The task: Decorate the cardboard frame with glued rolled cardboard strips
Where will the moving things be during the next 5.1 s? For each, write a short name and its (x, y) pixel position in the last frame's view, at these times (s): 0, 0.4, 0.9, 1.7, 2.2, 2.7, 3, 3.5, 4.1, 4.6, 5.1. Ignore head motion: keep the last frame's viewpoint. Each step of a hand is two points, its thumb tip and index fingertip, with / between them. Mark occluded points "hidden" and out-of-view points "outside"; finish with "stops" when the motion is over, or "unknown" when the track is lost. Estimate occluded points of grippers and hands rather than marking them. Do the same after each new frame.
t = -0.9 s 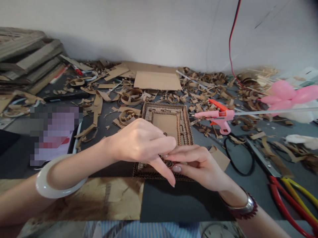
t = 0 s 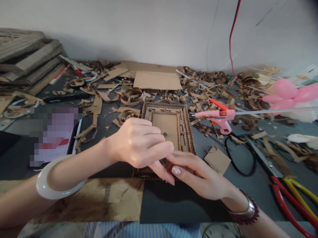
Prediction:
rolled cardboard strip: (163, 161) hidden hidden (175, 156) (160, 152) (153, 158) (151, 162) (148, 172) (158, 158) (155, 153) (150, 145)
left hand: (177, 189)/(154, 153) (182, 188)/(154, 157) (187, 201)/(161, 166) (171, 158)/(175, 153) (153, 156)/(161, 151) (157, 163)/(154, 157) (160, 171)/(151, 161) (162, 184)/(153, 163) (157, 164)/(158, 155) (156, 158)/(159, 151) (153, 150)/(152, 144)
right hand: (174, 171)/(154, 160) (167, 167)/(166, 181) (161, 174)/(165, 186) (167, 162)/(169, 157) (164, 155)/(160, 150) (161, 160)/(154, 159) (160, 165)/(152, 165) (156, 176)/(145, 172) (161, 162)/(158, 158) (192, 131)/(190, 127) (215, 124)/(224, 122)

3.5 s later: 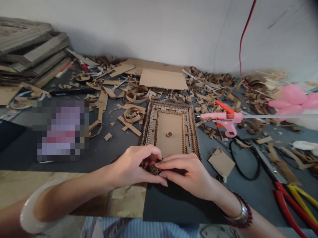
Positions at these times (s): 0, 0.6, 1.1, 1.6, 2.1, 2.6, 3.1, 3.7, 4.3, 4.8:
pink hot glue gun: (226, 119) (226, 119) (226, 119) (226, 117) (238, 107) (199, 127) (200, 126) (199, 126) (246, 110) (240, 116)
rolled cardboard strip: (154, 170) (164, 157) (161, 152) (156, 143) (153, 137) (155, 141) stops
left hand: (168, 183)/(158, 161) (163, 162)/(164, 153) (162, 157)/(165, 150) (159, 148)/(159, 142) (155, 143)/(153, 135) (156, 148)/(154, 142) stops
right hand: (162, 174)/(152, 169) (167, 161)/(165, 156) (200, 132)/(198, 127) (221, 125)/(230, 125) (220, 120)/(229, 122) (193, 137)/(204, 142) (194, 136)/(202, 141) (196, 135)/(202, 140) (230, 119)/(237, 120) unknown

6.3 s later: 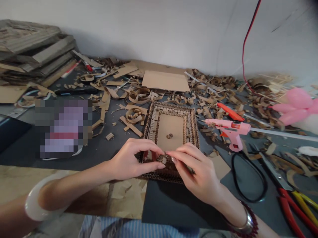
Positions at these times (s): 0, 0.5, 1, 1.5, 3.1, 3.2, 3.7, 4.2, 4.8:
pink hot glue gun: (231, 129) (231, 129) (231, 129) (231, 129) hidden (230, 124) (223, 122) (208, 135) (207, 135)
rolled cardboard strip: (162, 159) (162, 159) (161, 160) (162, 157) (158, 142) (157, 141) (156, 141) (155, 142) (156, 144)
left hand: (163, 166)/(164, 157) (163, 165)/(162, 158) (163, 167)/(161, 160) (163, 163)/(164, 154) (160, 146)/(157, 142) (159, 146)/(156, 141) (158, 147)/(156, 142) (157, 149)/(154, 142) (158, 150)/(155, 144)
right hand: (176, 160)/(164, 156) (175, 163)/(164, 159) (172, 167)/(163, 162) (176, 163)/(164, 158) unknown

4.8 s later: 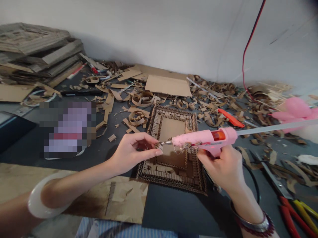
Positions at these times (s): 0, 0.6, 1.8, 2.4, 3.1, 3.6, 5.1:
pink hot glue gun: (210, 140) (209, 140) (233, 136) (227, 130) stops
rolled cardboard strip: (159, 147) (159, 146) (159, 145) (162, 155) (166, 160) (166, 162) (166, 164)
left hand: (161, 153)/(158, 147) (160, 152)/(158, 146) (161, 150)/(159, 143) (163, 159)/(162, 153) (164, 165)/(169, 157) (164, 166)/(171, 160) (165, 169)/(169, 163)
right hand: (201, 148)/(211, 159) (201, 147)/(210, 158) (222, 146)/(244, 153) (203, 144)/(219, 158) (174, 160)/(172, 164) (173, 162)/(170, 165) (174, 168)/(170, 167)

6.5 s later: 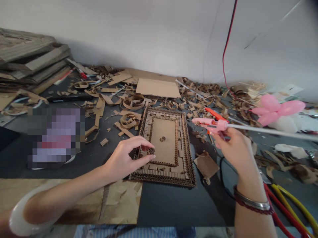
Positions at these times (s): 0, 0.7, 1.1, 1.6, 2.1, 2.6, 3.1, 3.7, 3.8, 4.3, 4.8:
pink hot glue gun: (214, 126) (206, 124) (191, 125) (194, 124) stops
right hand: (213, 132)/(216, 133) (194, 139)/(210, 132) (190, 135)/(198, 128) (198, 133)/(204, 124) (198, 134)/(201, 123) stops

